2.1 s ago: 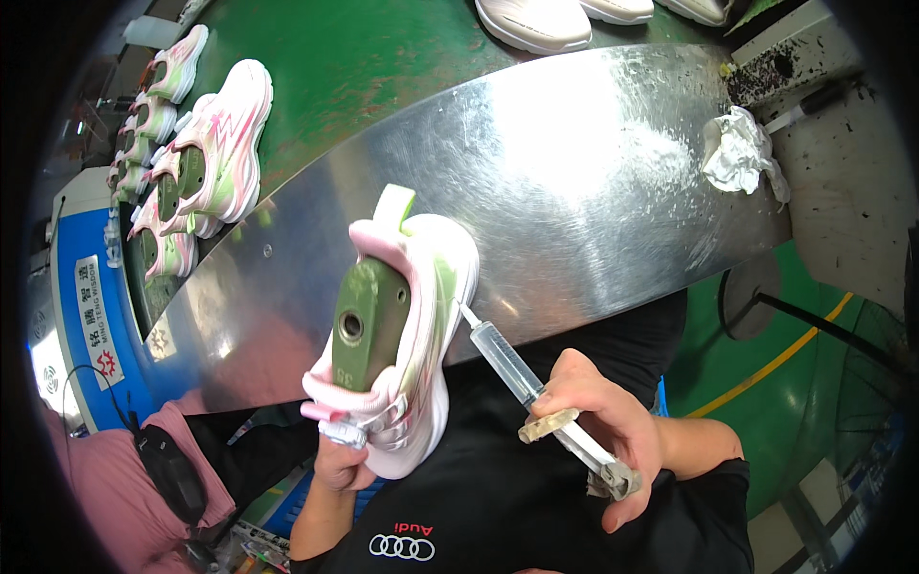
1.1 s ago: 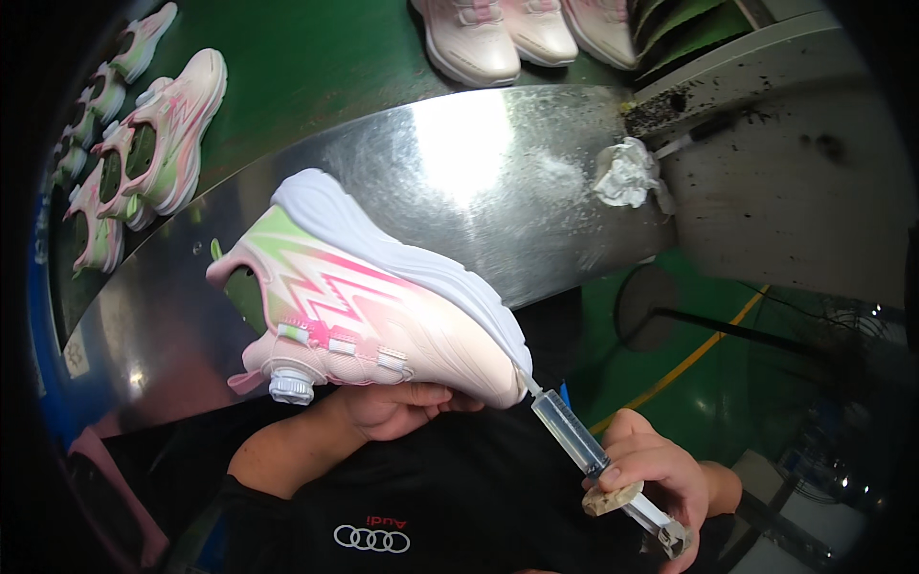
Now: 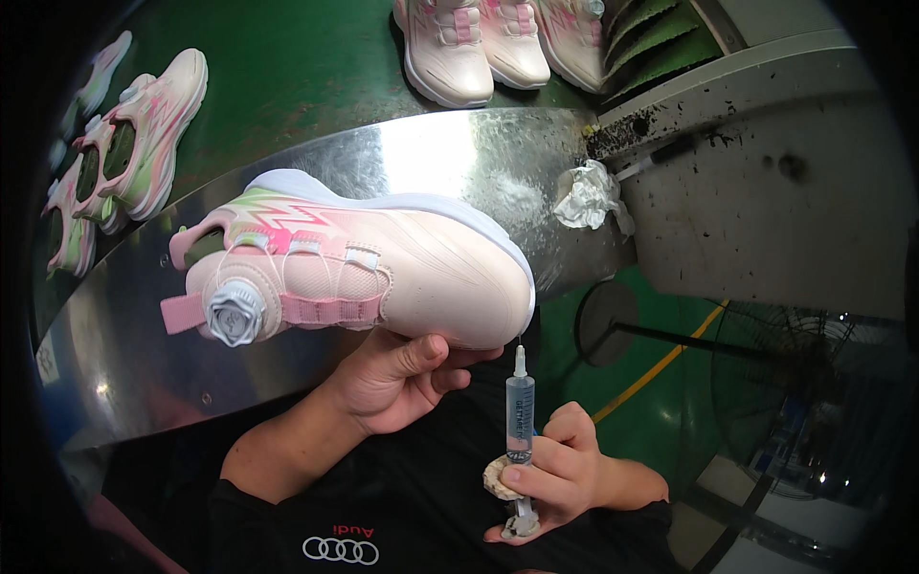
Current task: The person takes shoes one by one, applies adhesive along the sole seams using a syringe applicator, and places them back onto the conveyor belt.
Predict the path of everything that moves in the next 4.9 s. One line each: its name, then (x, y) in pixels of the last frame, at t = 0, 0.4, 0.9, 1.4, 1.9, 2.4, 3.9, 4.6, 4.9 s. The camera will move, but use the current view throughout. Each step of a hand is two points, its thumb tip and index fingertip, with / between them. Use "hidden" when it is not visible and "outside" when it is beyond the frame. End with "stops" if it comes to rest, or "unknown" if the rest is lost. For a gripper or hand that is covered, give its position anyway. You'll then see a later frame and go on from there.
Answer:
clear glue syringe: (520, 442) (509, 438) (501, 442) (452, 263) (511, 244) (511, 244) (511, 244) (502, 253) (515, 277)
pink and green sneaker: (359, 265) (354, 265) (323, 278) (215, 267) (277, 264) (264, 277) (265, 284) (263, 271) (260, 274)
left hand: (428, 339)/(467, 304) (425, 340)/(465, 303) (324, 341)/(392, 330) (172, 304)/(205, 277) (184, 195)/(228, 172) (160, 202)/(200, 181) (162, 203)/(210, 183) (166, 201)/(218, 179) (158, 198)/(211, 180)
right hand: (490, 532)/(500, 473) (477, 518)/(492, 468) (484, 519)/(492, 459) (417, 354)/(441, 261) (500, 342)/(529, 245) (380, 242)/(362, 201) (416, 238)/(395, 197) (483, 342)/(498, 235) (495, 361)/(508, 264)

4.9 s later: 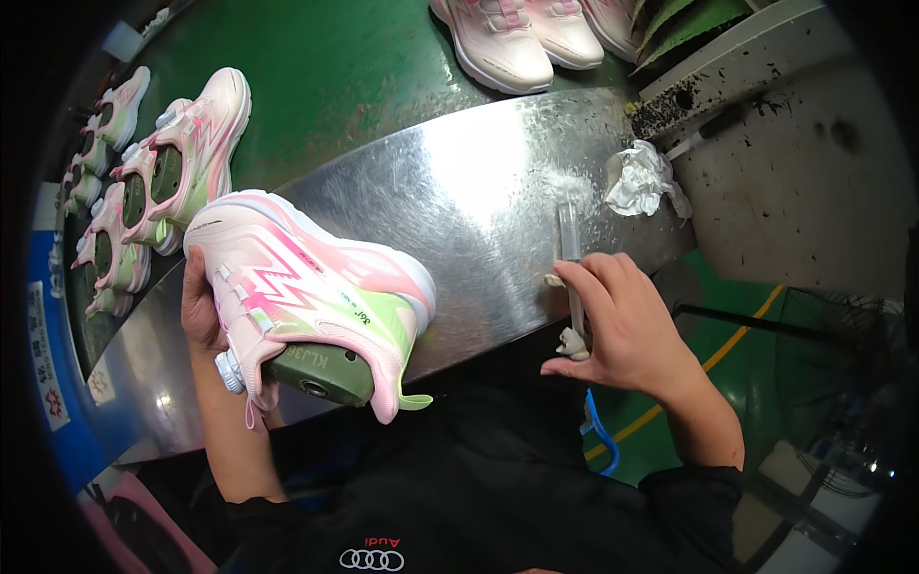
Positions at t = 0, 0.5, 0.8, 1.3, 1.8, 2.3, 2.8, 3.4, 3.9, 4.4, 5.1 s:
clear glue syringe: (572, 276) (604, 313) (564, 354) (515, 369) (506, 368) (504, 372) (690, 345) (544, 241) (548, 268) (513, 234) (500, 248)
pink and green sneaker: (309, 298) (319, 310) (312, 312) (313, 316) (311, 321) (312, 323) (311, 312) (347, 322) (453, 20) stops
pink and green sneaker: (201, 148) (201, 148) (201, 148) (201, 148) (201, 148) (201, 148) (201, 148) (201, 148) (201, 148) (201, 148) (243, 185)
left hand: (191, 243)/(243, 215) (198, 251)/(239, 224) (197, 257)/(235, 219) (189, 259)/(226, 227) (192, 268)/(223, 237) (190, 263)/(227, 235) (201, 259)/(236, 230) (292, 434)/(314, 373) (308, 208)/(325, 206) (249, 145)/(257, 148) (200, 196)/(197, 198)
right hand: (556, 364)/(562, 265) (601, 424)/(601, 299) (714, 448)/(585, 333) (693, 426)/(526, 366) (680, 426)/(515, 368) (677, 443)/(517, 373) (745, 481)/(718, 371) (500, 340)/(549, 228) (495, 337)/(552, 231) (466, 327)/(519, 220) (468, 325)/(508, 229)

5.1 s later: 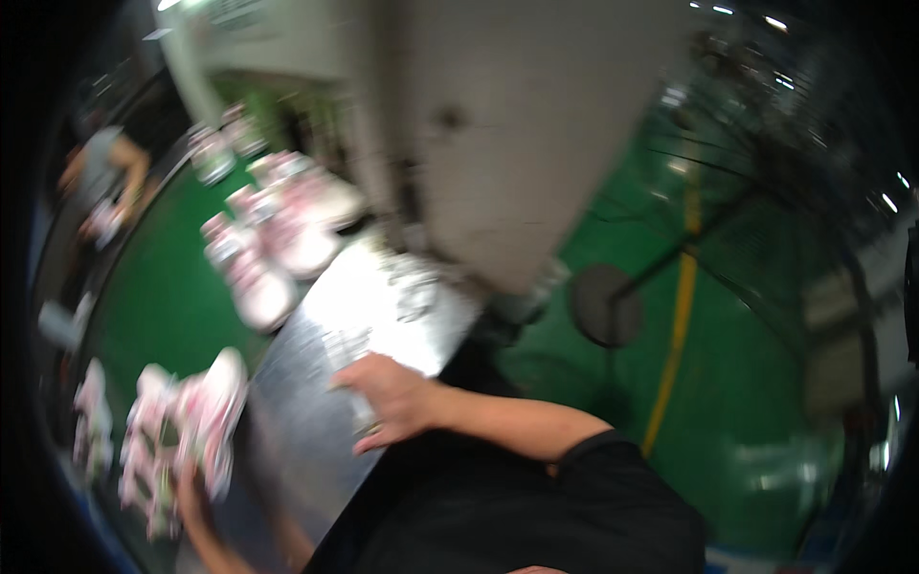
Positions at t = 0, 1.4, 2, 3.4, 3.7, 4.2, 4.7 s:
clear glue syringe: (353, 390) (334, 418) (242, 463) (278, 455) (302, 455) (325, 467) (355, 485)
pink and green sneaker: (213, 419) (256, 466) (226, 498) (227, 489) (233, 482) (239, 474) (249, 471)
left hand: (189, 434)/(188, 436) (213, 459)/(211, 417) (253, 500)/(217, 446) (232, 492)/(210, 439) (217, 485)/(211, 437) (200, 470)/(208, 430) (192, 463)/(210, 430)
right hand: (362, 446)/(339, 380) (404, 460)/(318, 383) (273, 468)/(219, 453) (339, 471)/(267, 447) (387, 462)/(289, 449) (405, 484)/(317, 463) (439, 508)/(344, 484)

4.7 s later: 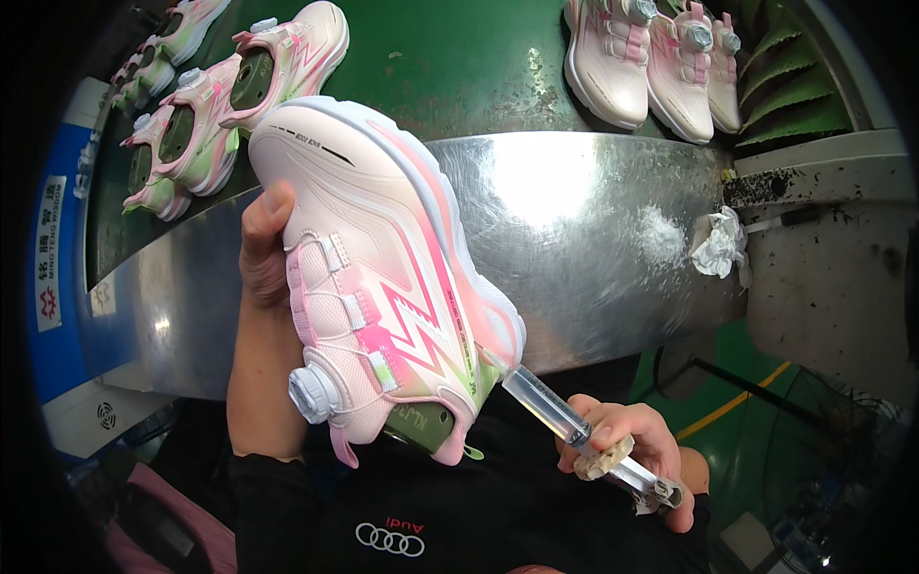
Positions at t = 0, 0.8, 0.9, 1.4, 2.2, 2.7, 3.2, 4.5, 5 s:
clear glue syringe: (579, 433) (572, 433) (571, 430) (550, 410) (531, 422) (543, 454) (604, 506) (625, 477) (607, 470)
pink and green sneaker: (381, 280) (381, 281) (378, 283) (324, 315) (356, 354) (386, 350) (413, 340) (501, 305) (500, 301)
left hand: (264, 193)/(337, 154) (267, 167)/(335, 141) (264, 173)/(330, 145) (217, 277)/(244, 257) (306, 451)/(309, 386) (383, 477)/(383, 390) (449, 464)/(476, 397) (567, 380)/(601, 345) (559, 382)/(607, 347)
right hand: (690, 535)/(586, 436) (663, 529)/(582, 439) (658, 526)/(581, 436) (616, 514)/(552, 406) (572, 529)/(528, 423) (590, 559)/(535, 449) outside/(598, 514) (578, 562)/(607, 503) (557, 536)/(586, 499)

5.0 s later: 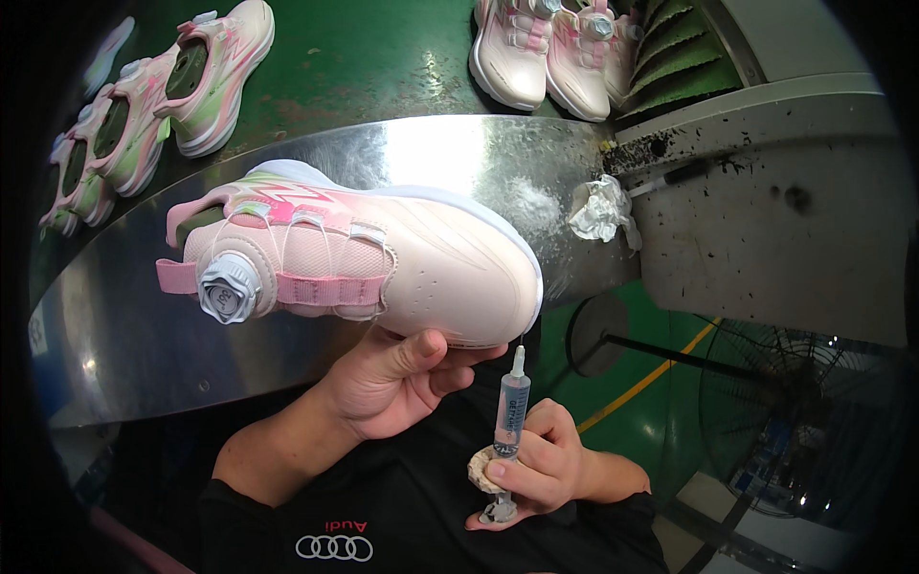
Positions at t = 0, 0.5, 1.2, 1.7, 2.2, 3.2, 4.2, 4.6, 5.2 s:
clear glue syringe: (507, 435) (501, 434) (494, 424) (556, 335) (547, 300) (428, 315) (421, 349) (488, 318) (399, 255)
pink and green sneaker: (359, 258) (361, 256) (364, 253) (289, 320) (257, 333) (268, 367) (268, 364) (262, 362) (260, 319)
right hand: (474, 514)/(486, 465) (467, 509)/(481, 463) (463, 501)/(477, 449) (508, 436)/(556, 339) (524, 410)/(559, 281) (568, 390)/(433, 312) (534, 455)/(419, 348) (536, 451)/(502, 312) (381, 418)/(401, 234)

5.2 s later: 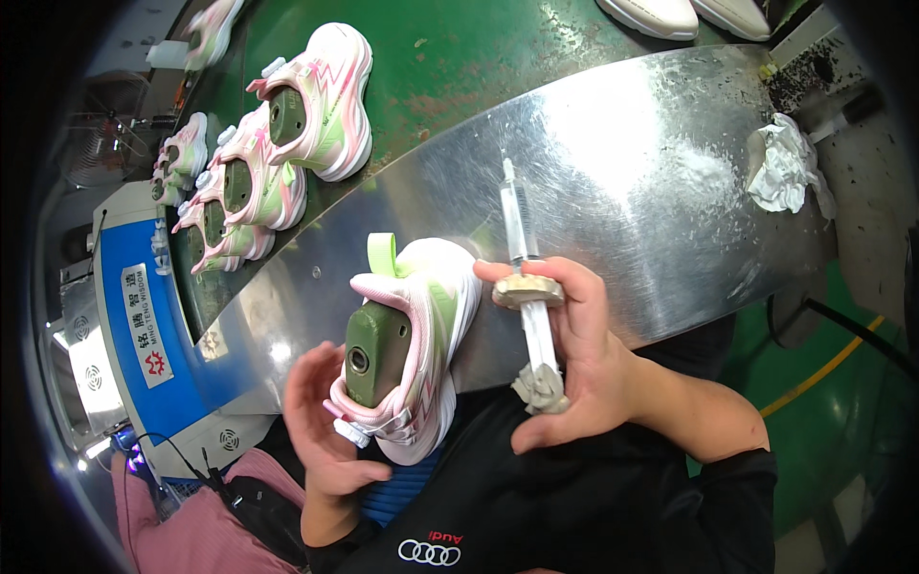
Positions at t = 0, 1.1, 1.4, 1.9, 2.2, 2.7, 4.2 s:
clear glue syringe: (527, 284) (484, 280) (476, 281) (491, 275) (675, 251) (650, 251) (698, 296)
pink and green sneaker: (406, 349) (398, 355) (397, 356) (392, 354) (373, 319) outside outside
pink and green sneaker: (319, 103) (319, 103) (319, 103) (319, 103) (319, 103) (319, 103) (412, 257)
left hand: (401, 477)/(312, 351) (423, 430)/(348, 345) (422, 433)/(347, 348) (413, 427)/(342, 346) (361, 356)/(300, 290) outside (322, 205)/(331, 192)
right hand: (510, 453)/(524, 259) (489, 435)/(475, 259) (485, 430)/(468, 263) (496, 424)/(491, 250) (602, 386)/(669, 231) (584, 358)/(650, 234) (653, 375)/(692, 262)

